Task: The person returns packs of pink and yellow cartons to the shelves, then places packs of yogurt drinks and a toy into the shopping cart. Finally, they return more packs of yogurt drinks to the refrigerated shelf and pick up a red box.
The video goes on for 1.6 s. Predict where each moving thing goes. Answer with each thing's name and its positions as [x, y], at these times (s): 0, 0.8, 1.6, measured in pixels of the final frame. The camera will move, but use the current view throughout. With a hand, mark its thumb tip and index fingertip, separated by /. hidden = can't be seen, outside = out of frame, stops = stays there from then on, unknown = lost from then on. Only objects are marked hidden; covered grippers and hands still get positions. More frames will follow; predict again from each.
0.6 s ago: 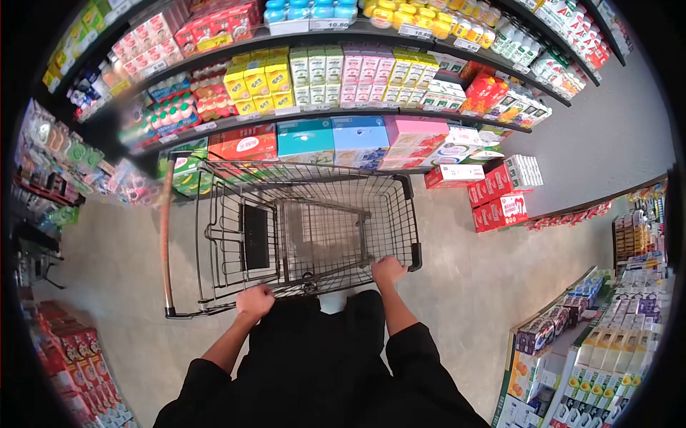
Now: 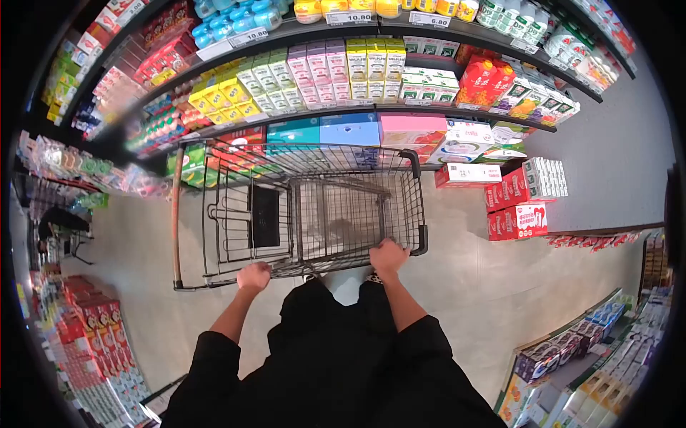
metal shopping cart: [303, 214] [349, 207] [371, 209]
left hand: [268, 270]/[268, 271] [328, 269]/[327, 268] [350, 272]/[346, 272]
right hand: [377, 251]/[380, 250] [430, 253]/[432, 252] [445, 265]/[444, 266]

